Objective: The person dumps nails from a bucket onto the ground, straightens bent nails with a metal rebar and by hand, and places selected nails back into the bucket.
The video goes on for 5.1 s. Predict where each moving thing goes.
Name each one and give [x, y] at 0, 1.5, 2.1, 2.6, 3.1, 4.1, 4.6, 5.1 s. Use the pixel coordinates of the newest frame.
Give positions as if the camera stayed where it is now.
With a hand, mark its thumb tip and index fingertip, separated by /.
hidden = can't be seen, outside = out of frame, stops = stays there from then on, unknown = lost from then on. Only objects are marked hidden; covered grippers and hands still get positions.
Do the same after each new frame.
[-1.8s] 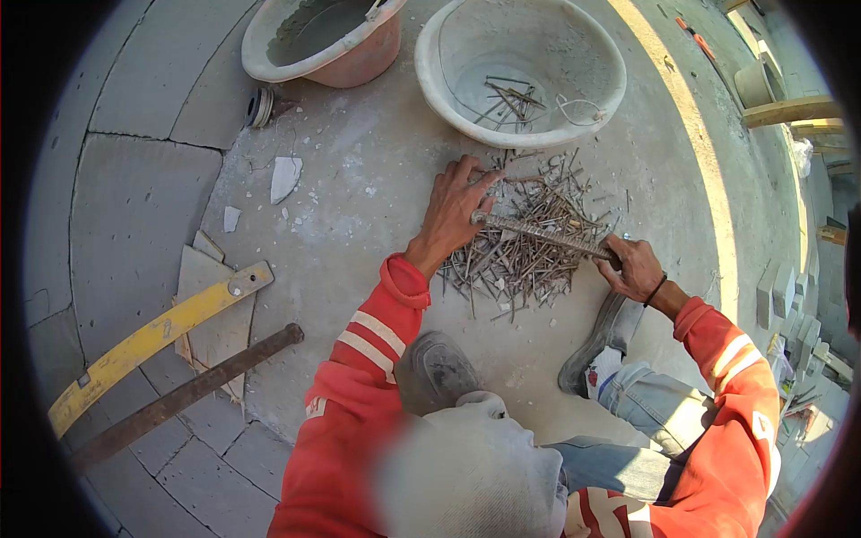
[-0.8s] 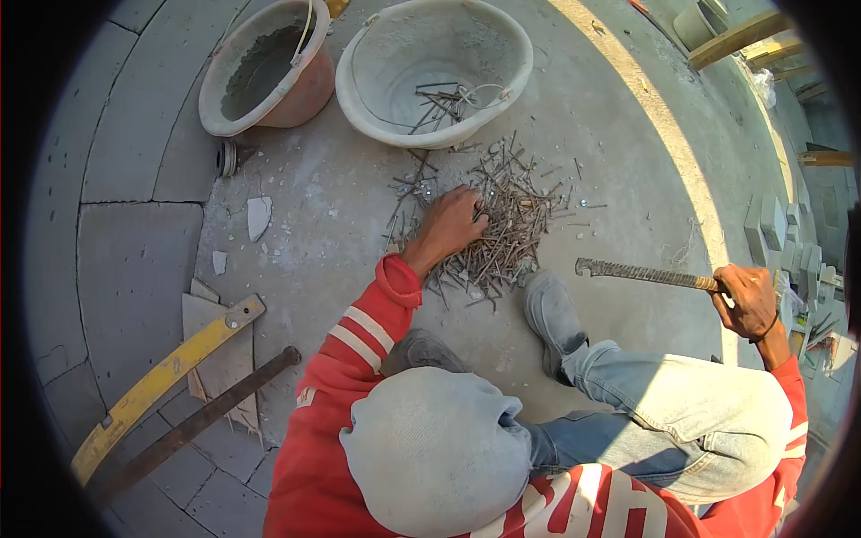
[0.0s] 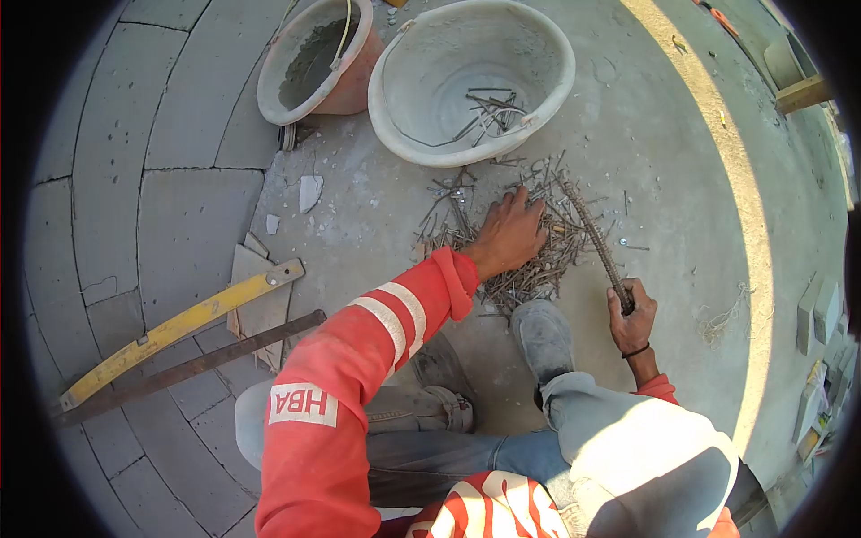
ribbed steel rebar: [596, 239] [427, 226] [391, 247] [369, 249] [382, 244] [407, 229] [380, 247] [354, 257]
bent rusty nail: hidden [369, 235] [363, 245] [361, 248] [362, 252] [367, 243] [351, 252] [347, 251]
left hand: [540, 231]/[536, 204] [370, 248]/[369, 240] [362, 259]/[355, 252] [364, 259]/[350, 258] [364, 259]/[351, 258] [353, 243]/[352, 233] [349, 262]/[343, 256] [347, 265]/[333, 261]
right hand: [612, 290]/[619, 292] [477, 269]/[471, 247] [444, 265]/[420, 249] [431, 269]/[401, 254] [442, 248]/[410, 240] [451, 267]/[445, 241] [428, 267]/[410, 248] [413, 273]/[381, 260]

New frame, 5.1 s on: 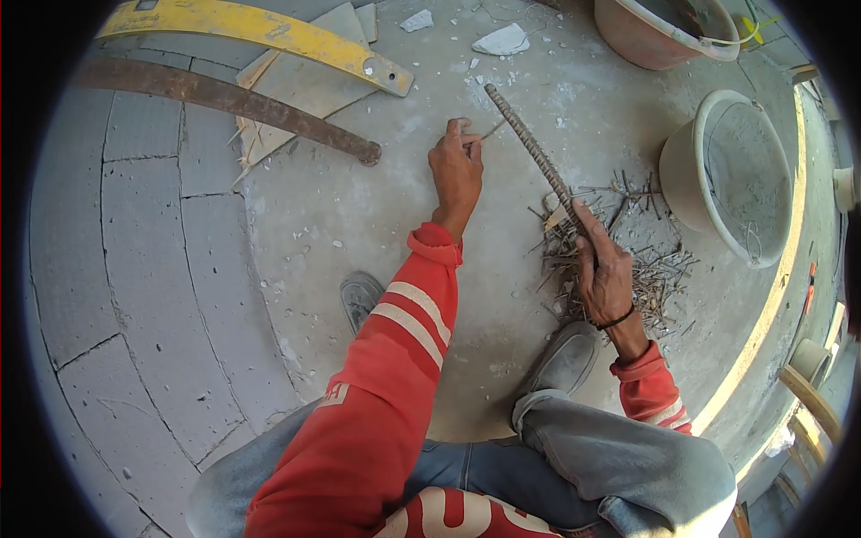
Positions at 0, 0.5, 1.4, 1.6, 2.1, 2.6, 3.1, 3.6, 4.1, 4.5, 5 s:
ribbed steel rebar: [541, 159] [547, 159] [517, 154] [526, 165] [527, 137] [537, 156] [579, 157] [591, 169] [550, 159] [529, 158] [525, 139]
right hand: [580, 237]/[578, 199] [586, 226]/[585, 188] [574, 226]/[565, 188] [580, 217]/[571, 180] [585, 220]/[578, 181] [594, 213]/[577, 177] [600, 225]/[605, 191] [605, 243]/[608, 218] [589, 233]/[588, 196] [577, 229]/[572, 192] [577, 221]/[571, 179]

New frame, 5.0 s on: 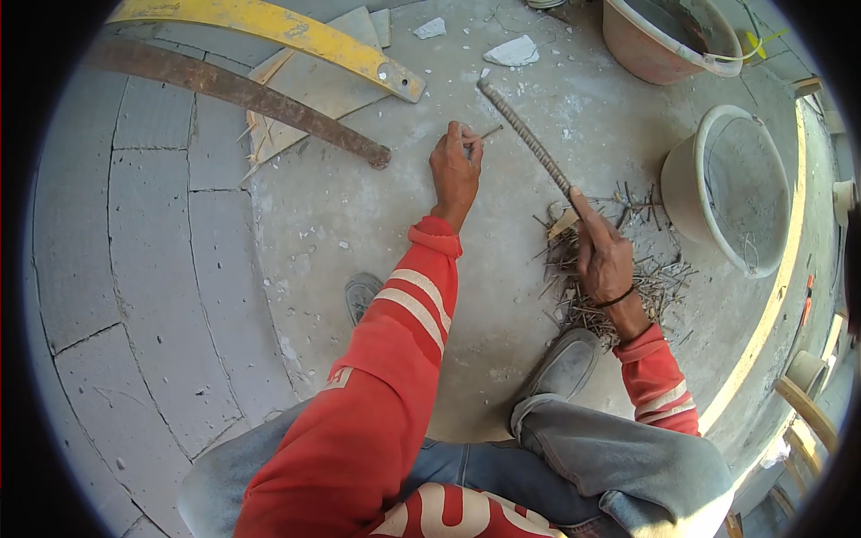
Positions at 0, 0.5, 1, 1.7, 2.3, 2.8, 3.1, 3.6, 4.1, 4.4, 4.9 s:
ribbed steel rebar: [537, 148] [593, 162] [561, 248] [575, 272] [587, 314] stops
bent rusty nail: [488, 132] [486, 129] [504, 137] [533, 151] stops
thin steel nail: hidden hidden hidden [620, 173] [666, 186] hidden hidden hidden hidden hidden hidden
thin steel nail: hidden hidden hidden hidden hidden hidden hidden hidden [668, 299] [724, 309] hidden
left hand: [474, 140]/[466, 133] [478, 140]/[470, 127] [598, 176]/[601, 159] [635, 185]/[632, 170] [672, 187]/[665, 179] [719, 163]/[708, 109] [714, 169]/[693, 141] [636, 280]/[639, 258] [621, 283]/[619, 269] [629, 284]/[624, 267] [636, 288]/[643, 274]
right hand: [581, 230]/[576, 189] [598, 241]/[609, 204] [547, 301]/[557, 272] [557, 316]/[563, 289] [652, 221]/[659, 218] [646, 220]/[653, 220] [674, 300]/[680, 304] [736, 302]/[732, 304] [672, 299]/[674, 295] [725, 326]/[724, 321] [687, 309]/[689, 299]

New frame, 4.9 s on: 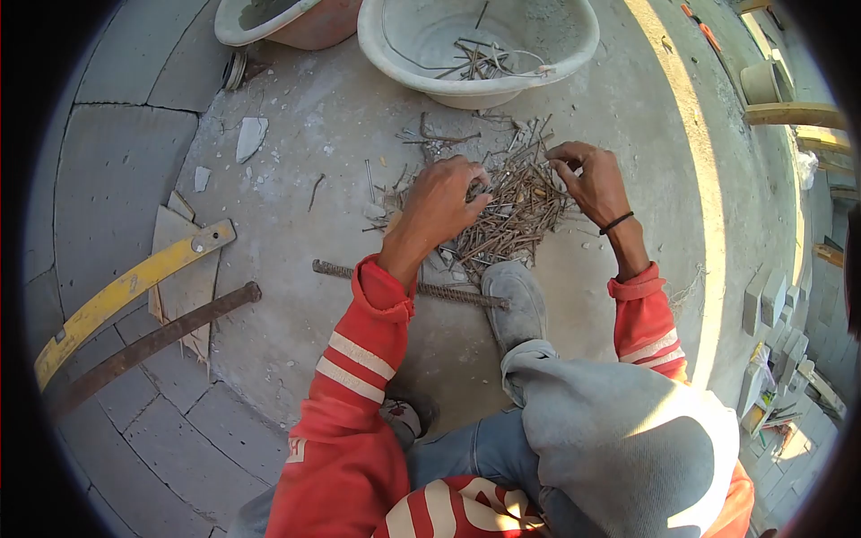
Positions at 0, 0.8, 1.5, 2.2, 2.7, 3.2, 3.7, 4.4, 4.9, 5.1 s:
thin steel nail: hidden hidden hidden [487, 222] [511, 187] hidden hidden hidden hidden hidden
left hand: [484, 200]/[480, 181] [478, 214]/[458, 197] [491, 210]/[493, 179] [473, 226]/[465, 194] [497, 199]/[487, 176] [465, 215]/[466, 203] [462, 246]/[460, 237] [468, 181]/[467, 185] [493, 235]/[493, 216] [490, 235]/[491, 215]
right hand: [555, 163]/[550, 153] [575, 162]/[577, 172] [539, 178]/[545, 174] [494, 220]/[502, 210] [526, 193]/[527, 186] [505, 225]/[498, 223] [598, 88]/[605, 56] [509, 204]/[504, 207] [538, 176]/[533, 167] [526, 230]/[521, 217]

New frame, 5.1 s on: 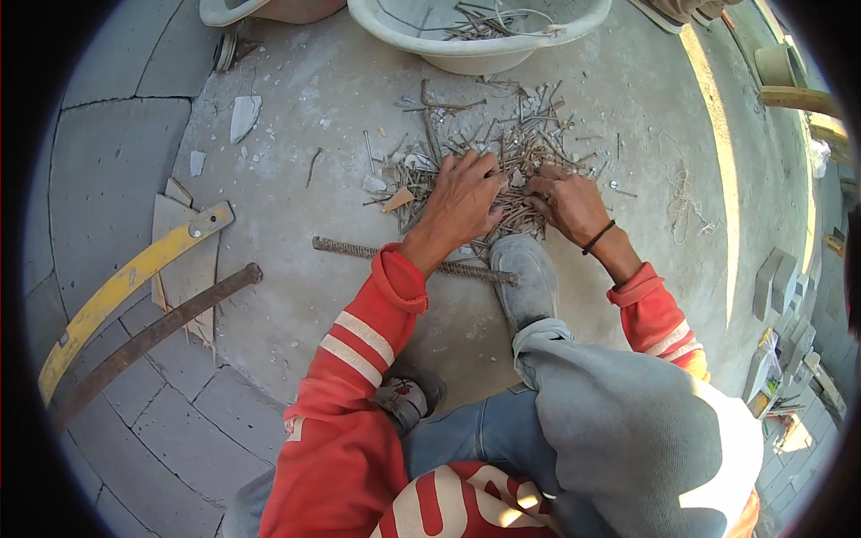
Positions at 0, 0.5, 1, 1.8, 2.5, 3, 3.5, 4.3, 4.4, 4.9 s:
left hand: [498, 207]/[499, 186] [508, 195]/[506, 179] [505, 186]/[503, 179] [480, 172]/[483, 165] [301, 99]/[313, 53] [352, 202]/[361, 168] [392, 192]/[379, 160] [409, 171]/[398, 162] [408, 172]/[398, 160] [402, 192]/[389, 187]
right hand: [536, 201]/[531, 188] [647, 122]/[640, 112] [564, 199]/[567, 190] [613, 159]/[609, 174] [521, 133]/[519, 127] [467, 148]/[450, 138] [432, 145]/[442, 138] outside [461, 11]/[458, 2] [434, 192]/[436, 179]

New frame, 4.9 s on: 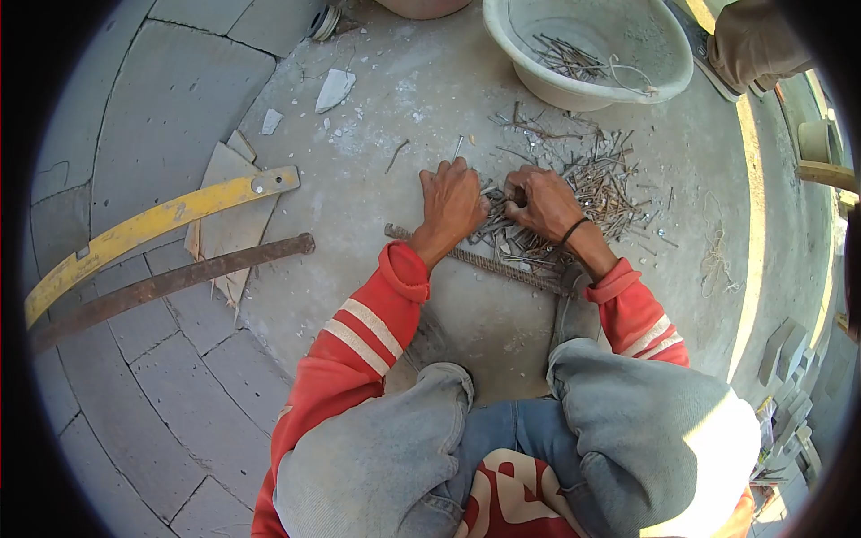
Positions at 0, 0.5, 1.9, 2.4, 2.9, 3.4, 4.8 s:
ribbed steel rebar: [475, 261] [475, 261] [475, 261] [475, 261] [448, 251] [456, 221] [416, 209]
long slightly bent nail: hidden [496, 170] [500, 175] [498, 178] [378, 189] [365, 195] [359, 195]
long steel nail: hidden [515, 155] [561, 147] [513, 148] hidden hidden hidden
left hand: [480, 200]/[468, 191] [493, 164]/[489, 157] [507, 161]/[500, 150] [489, 152]/[492, 136] [360, 196]/[360, 195] [354, 212]/[349, 210] [352, 215]/[348, 210]
right hand: [512, 205]/[515, 195] [519, 160]/[519, 166] [562, 141]/[556, 123] [525, 161]/[529, 163] [503, 266]/[509, 245] [504, 269]/[506, 254] [467, 247]/[448, 217]

